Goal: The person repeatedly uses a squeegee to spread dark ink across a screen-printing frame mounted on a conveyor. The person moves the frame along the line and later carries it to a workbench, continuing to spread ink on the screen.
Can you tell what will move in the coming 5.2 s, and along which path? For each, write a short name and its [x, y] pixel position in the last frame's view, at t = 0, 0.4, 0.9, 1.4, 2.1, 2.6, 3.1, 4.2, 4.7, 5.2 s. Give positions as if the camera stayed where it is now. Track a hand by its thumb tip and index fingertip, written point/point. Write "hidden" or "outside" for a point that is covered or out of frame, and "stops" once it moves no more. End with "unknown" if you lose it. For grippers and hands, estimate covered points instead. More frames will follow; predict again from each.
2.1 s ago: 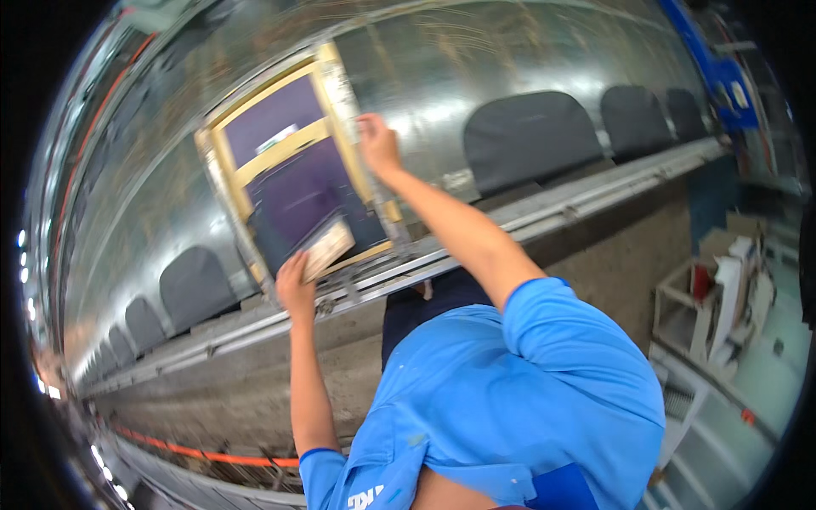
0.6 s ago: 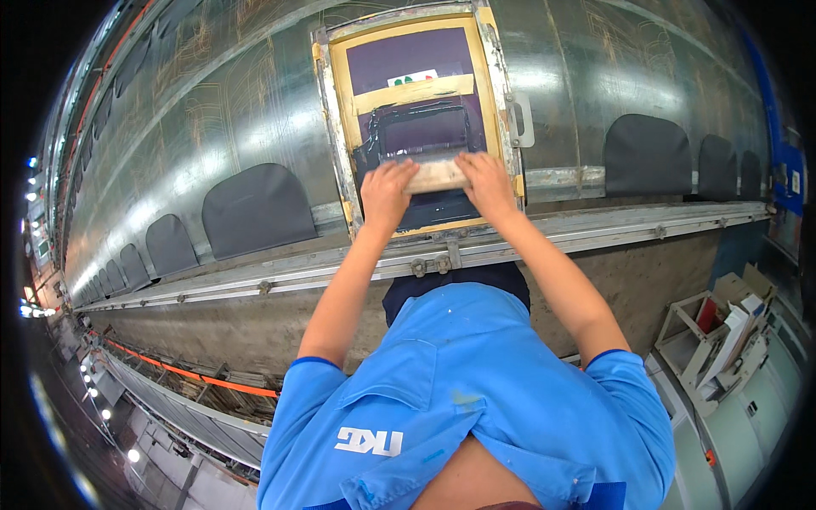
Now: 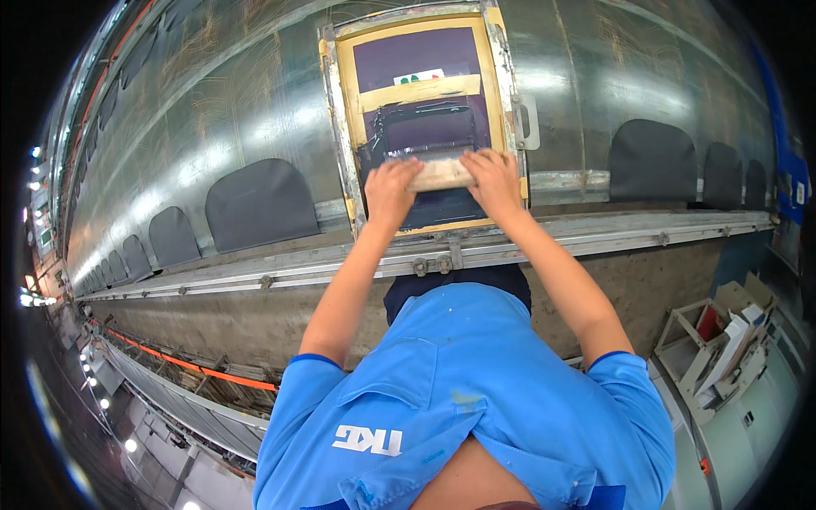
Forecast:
screen-printing frame with purple mesh: [425, 120] [425, 120] [425, 120] [429, 121] [258, 157] [259, 165] [263, 158] stops
wooden-handled squeegee: [440, 175] [434, 127] [441, 189] [445, 201] [275, 227] [272, 253] [259, 179] [261, 187] [272, 209] [279, 226]
left hand: [406, 185]/[420, 165] [402, 143]/[415, 122] [409, 199]/[423, 181] [419, 218]/[428, 193] [259, 246]/[259, 224] [256, 268]/[256, 249] [244, 192]/[247, 174] [247, 201]/[250, 182] [255, 218]/[261, 202] [263, 242]/[266, 221]
right hand: [471, 186]/[464, 159] [467, 140]/[460, 116] [472, 204]/[467, 175] [527, 83]/[529, 78] [317, 118]/[321, 114] [318, 123]/[323, 118] [283, 183]/[270, 165] [288, 190]/[274, 171] [300, 215]/[287, 194] [337, 107]/[346, 96]

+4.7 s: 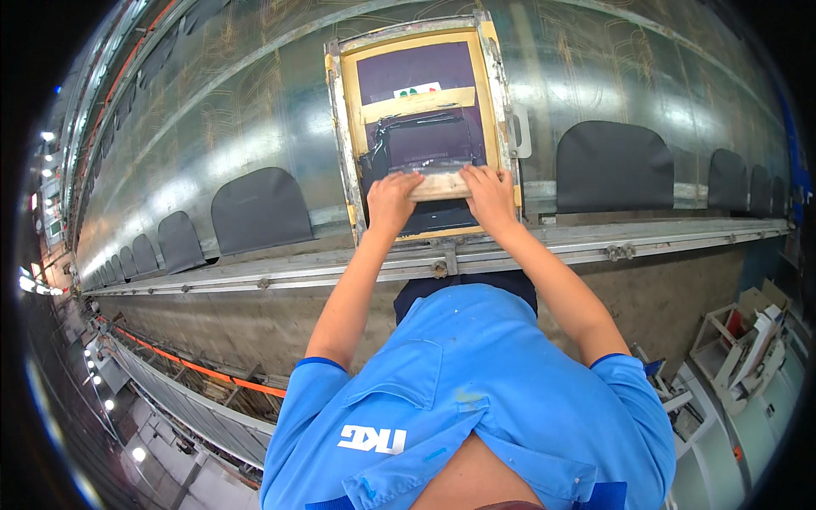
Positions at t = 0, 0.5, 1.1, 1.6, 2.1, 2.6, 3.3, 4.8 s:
screen-printing frame with purple mesh: [425, 130] [425, 134] [275, 165] [290, 176] [275, 175] [275, 175] [275, 175] [292, 172]
wooden-handled squeegee: [436, 186] [440, 207] [302, 231] [307, 244] [292, 220] [295, 218] [299, 221] [306, 243]
left hand: [407, 196]/[421, 177] [413, 224]/[426, 199] [285, 251]/[283, 229] [284, 263]/[288, 241] [274, 236]/[278, 216] [278, 229]/[283, 211] [282, 232]/[287, 214] [290, 256]/[292, 235]
right hand: [469, 197]/[463, 171] [513, 98]/[517, 90] [336, 123]/[341, 118] [350, 131]/[353, 129] [327, 147]/[344, 126] [322, 220]/[310, 204] [324, 223]/[312, 204] [362, 110]/[371, 105]

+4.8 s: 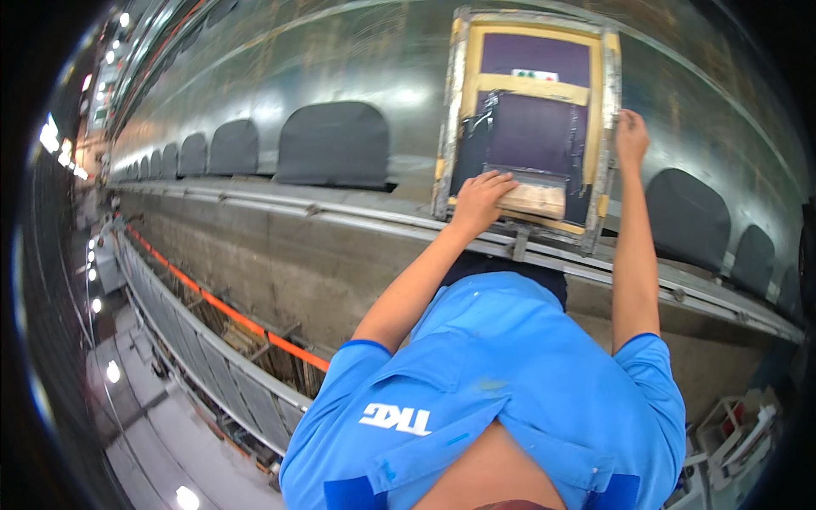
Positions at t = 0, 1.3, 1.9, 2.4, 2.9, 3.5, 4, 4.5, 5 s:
screen-printing frame with purple mesh: [529, 124] [454, 99] [454, 99] [454, 99] [454, 99] [464, 103] [367, 83] [317, 95] [320, 94]
wooden-handled squeegee: [527, 198] [450, 125] [443, 158] [447, 151] [456, 111] [455, 165] [349, 154] [291, 166] [297, 110]
left hand: [496, 204]/[515, 183] [414, 133]/[431, 112] [411, 162]/[430, 147] [413, 155]/[432, 139] [427, 112]/[439, 100] [425, 172]/[439, 151] [326, 173]/[332, 149] [275, 180]/[278, 160] [279, 122]/[284, 106]
right hand: [622, 112]/[622, 111] [505, 97]/[524, 77] [474, 177]/[466, 148] [477, 170]/[474, 145] [485, 128]/[483, 105] [553, 93]/[562, 89] [448, 45]/[454, 46] [366, 66]/[371, 65] [297, 101]/[314, 79]

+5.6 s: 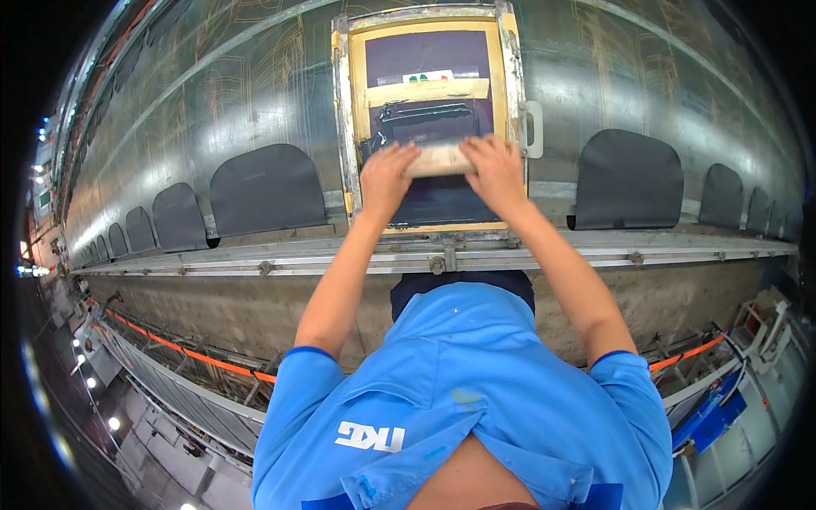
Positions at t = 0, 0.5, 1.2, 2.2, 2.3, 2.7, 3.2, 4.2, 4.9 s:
screen-printing frame with purple mesh: [430, 122] [430, 122] [430, 122] [337, 118] [337, 119] [349, 119] [343, 118] [343, 118] [350, 122]
wooden-handled squeegee: [437, 161] [442, 188] [446, 198] [346, 219] [346, 219] [349, 223] [347, 163] [349, 130] [364, 198]
left hand: [404, 172]/[417, 149] [406, 200]/[423, 177] [415, 205]/[429, 185] [321, 240]/[324, 212] [321, 241]/[324, 212] [321, 237]/[331, 212] [319, 177]/[328, 155] [318, 153]/[326, 127] [336, 212]/[344, 188]
right hand: [470, 173]/[463, 147] [473, 202]/[465, 172] [500, 152]/[510, 129] [450, 75]/[450, 74] [450, 75]/[451, 73] [446, 80]/[455, 72] [379, 175]/[369, 147] [388, 143]/[376, 117] [453, 116]/[466, 97]

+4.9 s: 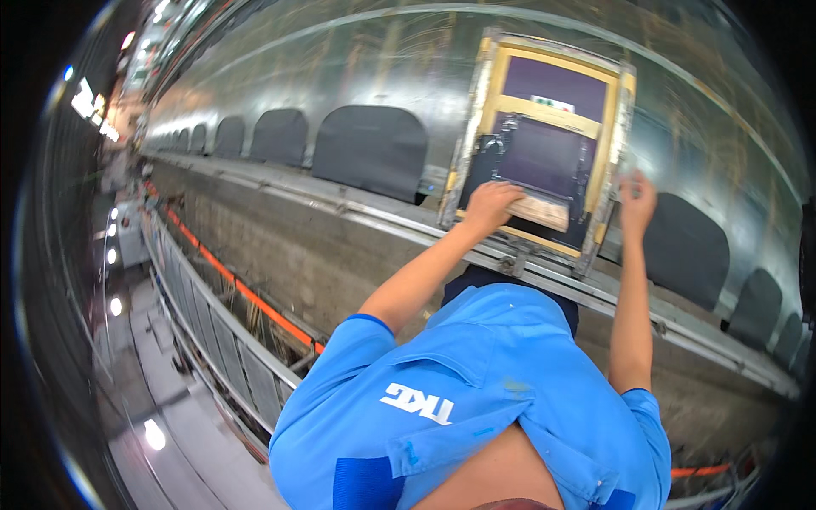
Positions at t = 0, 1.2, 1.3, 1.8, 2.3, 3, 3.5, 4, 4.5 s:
screen-printing frame with purple mesh: [541, 148] [416, 120] [421, 120] [431, 121] [431, 121] [431, 121] [431, 121] [432, 120] [347, 108]
wooden-handled squeegee: [533, 209] [398, 179] [399, 178] [406, 159] [408, 162] [407, 164] [413, 156] [410, 176] [327, 159]
left hand: [505, 210]/[521, 195] [375, 186]/[387, 167] [375, 187]/[387, 168] [384, 163]/[396, 150] [387, 161]/[400, 149] [384, 162]/[398, 150] [389, 154]/[402, 144] [387, 179]/[399, 163] [314, 170]/[318, 151]
right hand: [616, 180]/[627, 171] [482, 104]/[489, 103] [486, 106]/[493, 104] [482, 113]/[497, 105] [430, 177]/[428, 155] [428, 181]/[429, 159] [433, 174]/[433, 151] [508, 106]/[516, 106] [395, 86]/[402, 85]

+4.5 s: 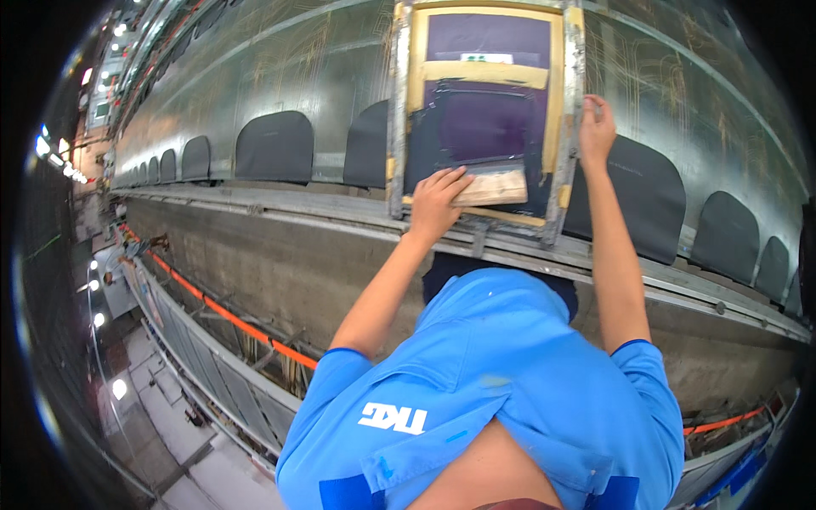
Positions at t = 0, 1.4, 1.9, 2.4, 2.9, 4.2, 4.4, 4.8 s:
screen-printing frame with purple mesh: [483, 111] [479, 112] [479, 112] [479, 112] [479, 112] [369, 101] stops
wooden-handled squeegee: [486, 187] [471, 170] [477, 150] [482, 107] [470, 177] [353, 167] [348, 196] [364, 108]
left hand: [458, 202]/[472, 175] [438, 168]/[457, 152] [444, 151]/[463, 135] [445, 116]/[464, 99] [431, 176]/[453, 161] [326, 182]/[337, 158] [324, 201]/[337, 179] [337, 117]/[350, 102]
right hand: [586, 101]/[587, 100] [508, 183]/[500, 153] [510, 169]/[505, 139] [515, 129]/[510, 105] [496, 196]/[503, 161] [457, 75]/[460, 74] [460, 75]/[465, 75] [391, 102]/[403, 80]

